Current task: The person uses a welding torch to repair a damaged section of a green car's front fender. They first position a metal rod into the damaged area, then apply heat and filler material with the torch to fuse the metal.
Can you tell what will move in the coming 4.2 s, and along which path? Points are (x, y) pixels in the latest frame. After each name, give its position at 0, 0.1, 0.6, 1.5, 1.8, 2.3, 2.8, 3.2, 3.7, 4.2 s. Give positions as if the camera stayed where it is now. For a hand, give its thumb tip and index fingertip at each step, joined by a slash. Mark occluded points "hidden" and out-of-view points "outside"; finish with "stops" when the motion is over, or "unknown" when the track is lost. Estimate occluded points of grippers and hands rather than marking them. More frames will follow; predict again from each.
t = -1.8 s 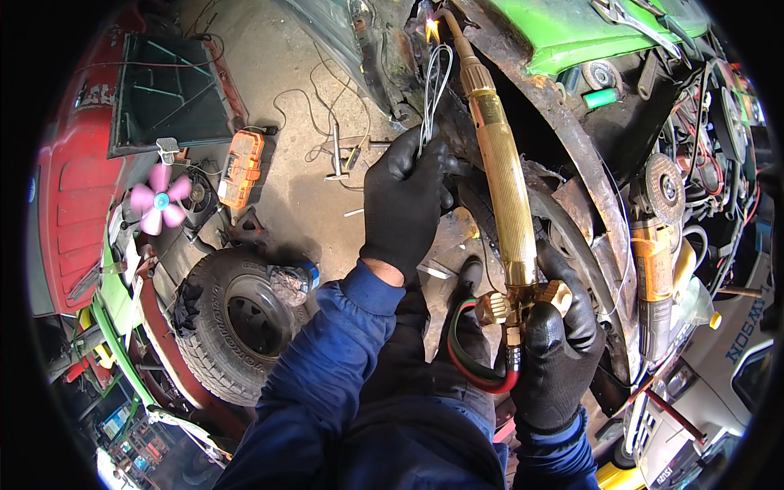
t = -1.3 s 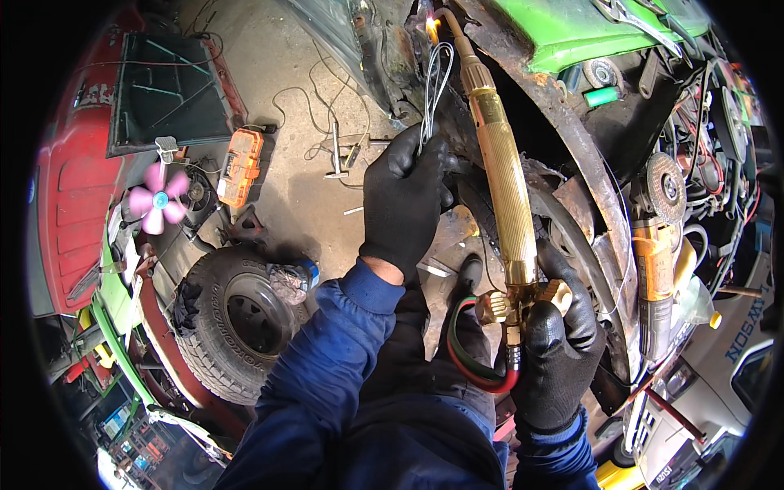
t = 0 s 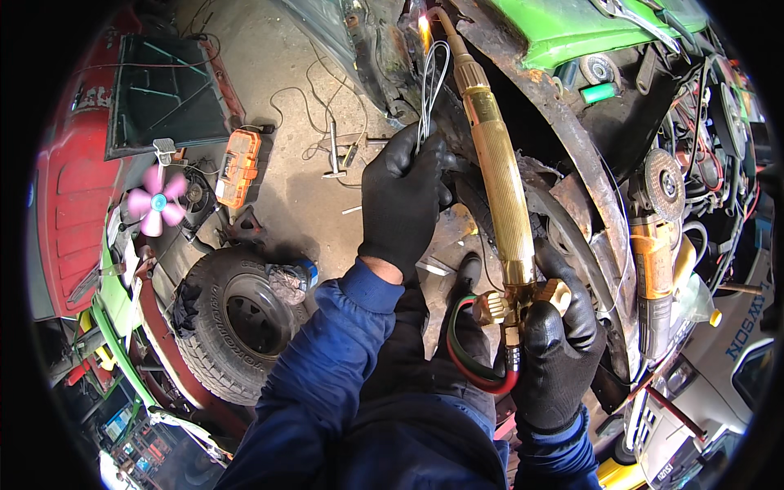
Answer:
brass welding torch: (500, 169) (501, 175) (508, 183) (504, 161) (505, 162) (505, 162) (505, 161) (501, 195) (443, 304) (463, 305)
looped metal filler wire: (430, 93) (432, 106) (435, 115) (431, 87) (431, 87) (430, 87) (432, 87) (438, 165) (348, 289) (370, 255)
left hand: (438, 145)/(442, 130) (438, 159)/(443, 145) (440, 167)/(441, 152) (440, 140)/(443, 126) (440, 140)/(442, 122) (439, 139)/(441, 123) (441, 137)/(443, 121) (431, 212)/(432, 197) (354, 312)/(358, 313) (378, 287)/(375, 277)
right hand: (542, 311)/(537, 255) (542, 319)/(537, 265) (531, 326)/(548, 270) (536, 304)/(542, 254) (549, 300)/(544, 252) (548, 300)/(544, 250) (546, 303)/(543, 249) (534, 341)/(543, 292) (529, 393)/(518, 347) (548, 399)/(541, 344)

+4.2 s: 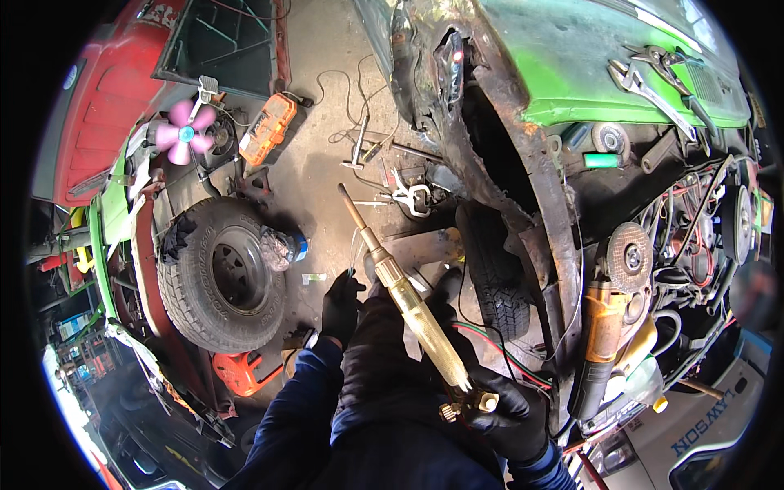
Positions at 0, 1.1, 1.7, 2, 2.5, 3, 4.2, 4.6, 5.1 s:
brass welding torch: (413, 312) (508, 222) (503, 193) (492, 188) stops
looped metal filler wire: (355, 250) (435, 159) (445, 125) (444, 120) (445, 120) (445, 119) (442, 117) stops
left hand: (353, 280)/(354, 271) (417, 205)/(419, 175) (431, 172)/(434, 142) (432, 165)/(434, 135) (432, 164)/(435, 134) (432, 164)/(435, 140) (433, 158)/(436, 134) stops
right hand: (463, 422)/(471, 371) (509, 371)/(528, 330) (507, 332)/(524, 293) (496, 323)/(510, 284) (494, 325)/(510, 286) (493, 323)/(512, 284) (494, 331)/(506, 292) (496, 325)/(510, 285) (492, 325)/(517, 283)

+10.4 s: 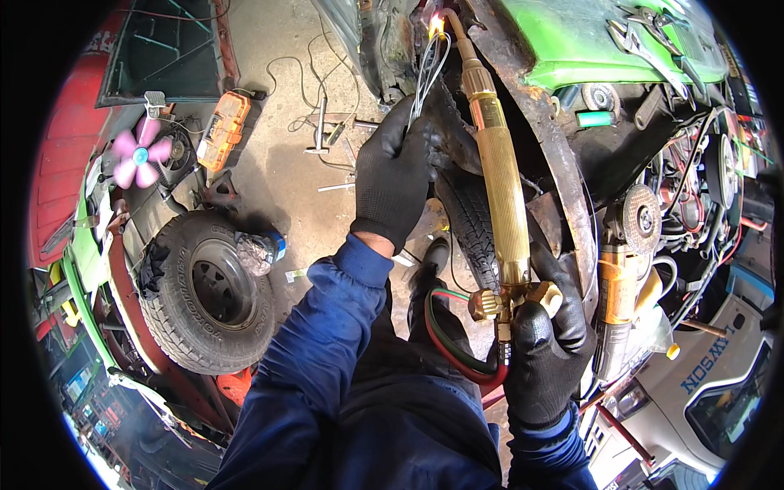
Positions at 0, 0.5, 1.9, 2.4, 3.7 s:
brass welding torch: (501, 164) (501, 164) (499, 165) (480, 189) (388, 250)
looped metal filler wire: (426, 80) (427, 79) (427, 87) (394, 186) (304, 273)
left hand: (422, 127)/(424, 107) (424, 124)/(421, 99) (426, 133)/(425, 107) (383, 225)/(379, 200) (299, 297)/(299, 297)
right hand: (530, 312)/(527, 262) (518, 311)/(535, 257) (533, 308)/(526, 256) (496, 330)/(515, 277) (428, 395)/(435, 321)

